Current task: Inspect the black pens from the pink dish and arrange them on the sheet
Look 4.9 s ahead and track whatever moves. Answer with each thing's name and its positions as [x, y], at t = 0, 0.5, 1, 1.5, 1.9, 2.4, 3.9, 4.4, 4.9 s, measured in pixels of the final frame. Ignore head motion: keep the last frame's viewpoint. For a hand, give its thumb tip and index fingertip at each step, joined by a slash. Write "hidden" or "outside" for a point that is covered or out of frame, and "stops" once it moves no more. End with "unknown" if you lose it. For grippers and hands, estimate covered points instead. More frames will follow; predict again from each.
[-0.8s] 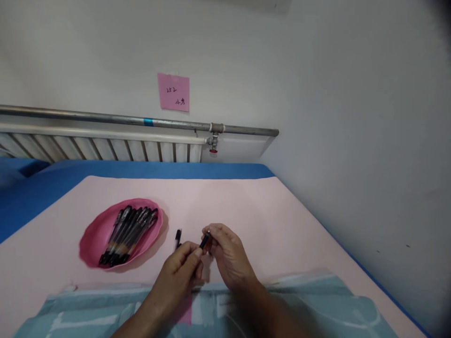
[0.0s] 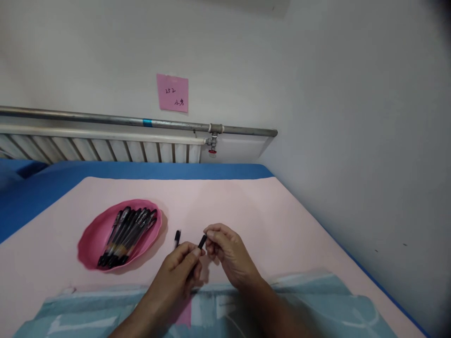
clear pen barrel with black grip: [197, 252] [201, 259] [178, 256] [194, 260] [197, 259] [196, 256] [188, 255] stops
thin black ink refill: [212, 234] [216, 236] [221, 232] [205, 249] [202, 254] [201, 255] [201, 254] [193, 256] [199, 257]
left hand: [200, 248]/[203, 257] [206, 254]/[205, 266] [189, 243]/[188, 253] [198, 241]/[193, 253] [198, 243]/[198, 246] [194, 260]/[195, 253] [188, 267]/[184, 273] [186, 269]/[184, 273] [185, 264]/[184, 269]
right hand: [208, 232]/[207, 233] [228, 218]/[228, 222] [234, 214]/[235, 218] [210, 225]/[209, 230] [204, 228]/[202, 233] [204, 230]/[201, 232] [209, 273]/[206, 275] [200, 271]/[200, 272] [205, 254]/[205, 256]

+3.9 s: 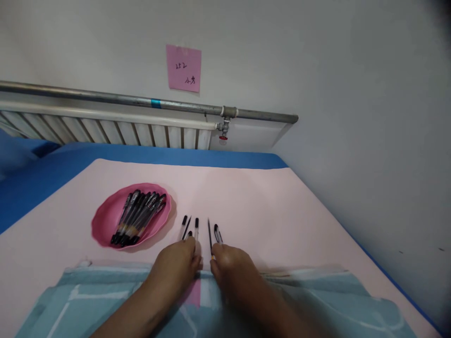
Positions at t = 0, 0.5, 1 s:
right hand: [218, 260]/[214, 261] [209, 256]/[209, 257] [214, 241]/[214, 243]

